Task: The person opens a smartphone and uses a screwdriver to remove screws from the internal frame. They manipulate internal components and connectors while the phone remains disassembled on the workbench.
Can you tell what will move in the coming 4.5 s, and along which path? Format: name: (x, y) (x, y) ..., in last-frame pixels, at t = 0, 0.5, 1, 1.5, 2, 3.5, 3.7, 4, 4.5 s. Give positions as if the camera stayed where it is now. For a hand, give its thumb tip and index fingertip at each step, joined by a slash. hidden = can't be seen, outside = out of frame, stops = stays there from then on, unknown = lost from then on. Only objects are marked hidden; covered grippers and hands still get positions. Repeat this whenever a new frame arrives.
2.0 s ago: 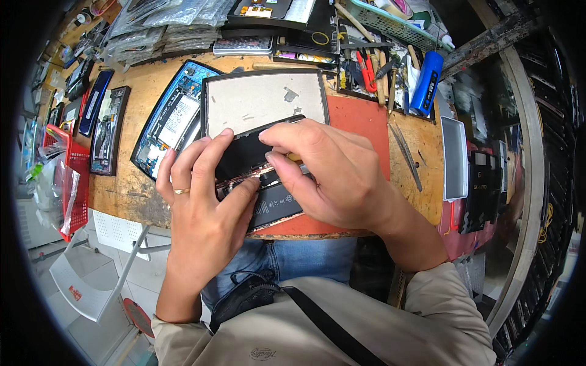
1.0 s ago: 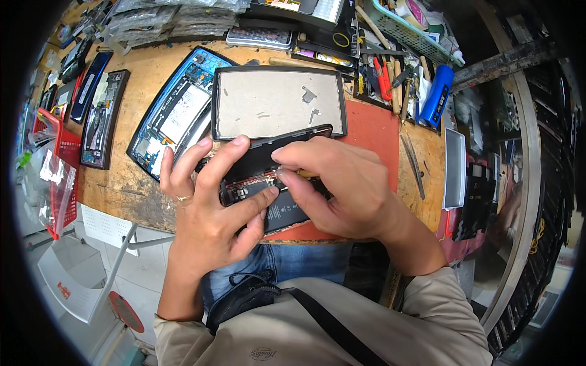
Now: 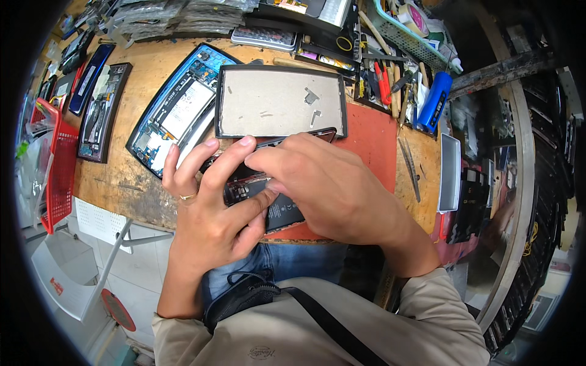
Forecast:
right hand: (278, 187)/(252, 162) (296, 181)/(289, 141) (290, 181)/(282, 145) (288, 181)/(283, 146) (289, 184)/(284, 149) (290, 182)/(286, 149) (290, 182)/(286, 148) (290, 182)/(286, 149) (295, 167)/(288, 143)

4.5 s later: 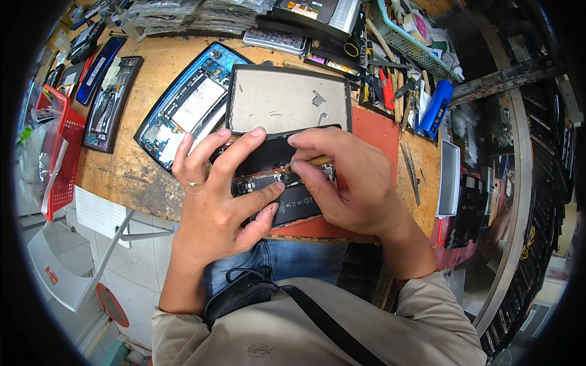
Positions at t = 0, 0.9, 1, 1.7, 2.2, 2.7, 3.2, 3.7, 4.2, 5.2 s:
opened smartphone with raised screen: (281, 181) (279, 182) (281, 181) (277, 184) (289, 191) (278, 185) (274, 187) (275, 187) (275, 185) (280, 184)
gold screwdriver with purple cap: (313, 162) hidden hidden hidden hidden (396, 81) (308, 156) hidden hidden hidden
small metal cover plate: (318, 99) (318, 99) (318, 99) (318, 99) (319, 100) (354, 75) (261, 185) (250, 187) stops
right hand: (301, 164)/(297, 140) (286, 182)/(266, 160) (285, 182)/(267, 157) (289, 173)/(282, 146) (322, 106)/(329, 99) (360, 88)/(356, 66) (287, 181)/(276, 173) (266, 187)/(258, 178) (266, 187)/(261, 179) (269, 203)/(265, 190)

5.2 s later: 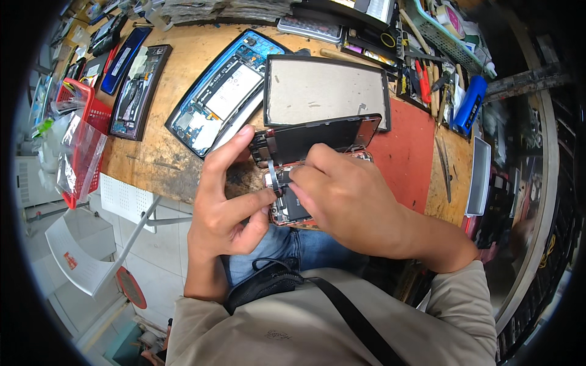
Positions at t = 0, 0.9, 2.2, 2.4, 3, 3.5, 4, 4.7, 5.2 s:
opened smartphone with raised screen: (316, 174) (315, 174) (312, 177) (317, 175) (324, 183) (322, 183) (321, 177) stops
gold screwdriver with purple cap: hidden hidden (449, 64) (442, 71) (404, 89) (390, 89) (393, 126) (345, 161) (345, 164)
small metal cover plate: (285, 178) (282, 180) (271, 182) (274, 180) hidden hidden hidden hidden hidden
left hand: (258, 207)/(268, 194) (260, 205)/(269, 189) (257, 206)/(261, 191) (260, 205)/(257, 185) (268, 197)/(273, 180) (279, 199)/(287, 185) (282, 180)/(282, 171) (289, 177)/(286, 168) (287, 178)/(285, 168)
right hand: (304, 192)/(301, 179) (307, 197)/(304, 183) (469, 61)/(465, 44) (443, 65)/(448, 45) (396, 82)/(401, 64) (387, 81)/(392, 64) (391, 127)/(403, 84) (348, 170)/(354, 138) (343, 171)/(345, 135)

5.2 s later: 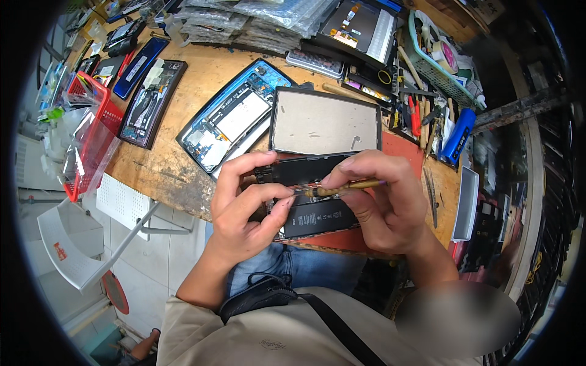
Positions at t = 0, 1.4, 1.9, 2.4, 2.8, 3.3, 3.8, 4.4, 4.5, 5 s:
opened smartphone with raised screen: (313, 199) (309, 195) (309, 196) (312, 196) (310, 195) (317, 211) (317, 202) (314, 200) stops
gold screwdriver with purple cap: (339, 188) (312, 200) (303, 199) (348, 168) (380, 145) (411, 122) (405, 128) (341, 184) (339, 185) (333, 186)
left hand: (285, 199)/(285, 190) (269, 218)/(274, 204) (268, 219)/(274, 205) (270, 219)/(275, 205) (270, 218)/(275, 204) (274, 215)/(280, 203) (272, 200)/(273, 191) (287, 195)/(287, 188) stops
right hand: (336, 195)/(340, 163) (305, 205)/(297, 174) (299, 211)/(288, 176) (295, 219)/(272, 179) (296, 220)/(277, 178) (418, 115)/(422, 88) (418, 119)/(422, 86) (352, 176)/(352, 138) (347, 177)/(349, 139) (346, 181)/(343, 144)

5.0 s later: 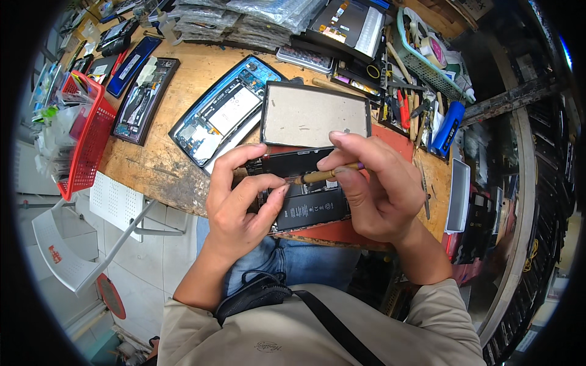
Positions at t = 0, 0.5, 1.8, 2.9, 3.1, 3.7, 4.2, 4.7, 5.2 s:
opened smartphone with raised screen: (305, 190) (303, 188) (300, 196) (303, 193) (304, 192) (301, 196) (311, 201) (310, 194) (304, 197)
gold screwdriver with purple cap: (324, 174) (298, 181) (292, 178) hidden hidden (372, 143) hidden hidden hidden
small L-shaped metal bracket: (346, 133) (346, 133) (346, 133) (346, 133) (346, 133) (346, 133) (346, 133) (354, 140) (340, 194)
left hand: (280, 187)/(277, 179) (267, 208)/(266, 189) (264, 212)/(265, 190) (265, 211)/(264, 190) (264, 211)/(263, 192) (255, 222)/(249, 195) (262, 211)/(260, 193) (250, 186)/(250, 164) (239, 175)/(238, 158)
right hand: (337, 169)/(334, 131) (307, 191)/(302, 144) (299, 177)/(291, 149) (282, 204)/(265, 148) (276, 208)/(263, 153) (389, 135)/(401, 98) (365, 125)/(368, 116) (359, 143)/(362, 138) (357, 198)/(358, 189)

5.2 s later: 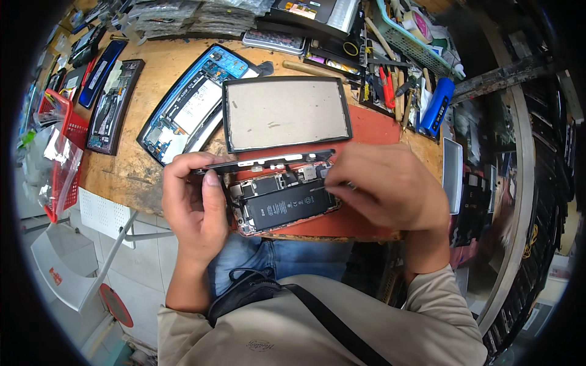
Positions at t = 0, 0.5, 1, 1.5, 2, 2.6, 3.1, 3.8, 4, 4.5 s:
gold screwdriver with purple cap: hidden hidden hidden hidden (374, 109) (338, 150) (308, 161) (369, 108) (372, 137) (372, 137)
small L-shaped metal bracket: (320, 188) (296, 182) (291, 178) hidden hidden hidden hidden hidden hidden hidden
left hand: (211, 175)/(208, 158) (209, 172)/(205, 151) (215, 173)/(211, 153) (215, 178)/(212, 153) (224, 191)/(227, 173) (249, 183)/(246, 173) (250, 188)/(247, 180) (235, 190)/(236, 183) (233, 189)/(233, 183) (238, 188)/(240, 182)
right hand: (339, 190)/(339, 181) (318, 195)/(320, 189) (315, 190)/(313, 184) (352, 173)/(341, 154) (369, 104)/(371, 88) (350, 144)/(345, 105) (308, 159)/(299, 124) (367, 116)/(369, 95) (408, 95)/(414, 88) (410, 86)/(409, 74)

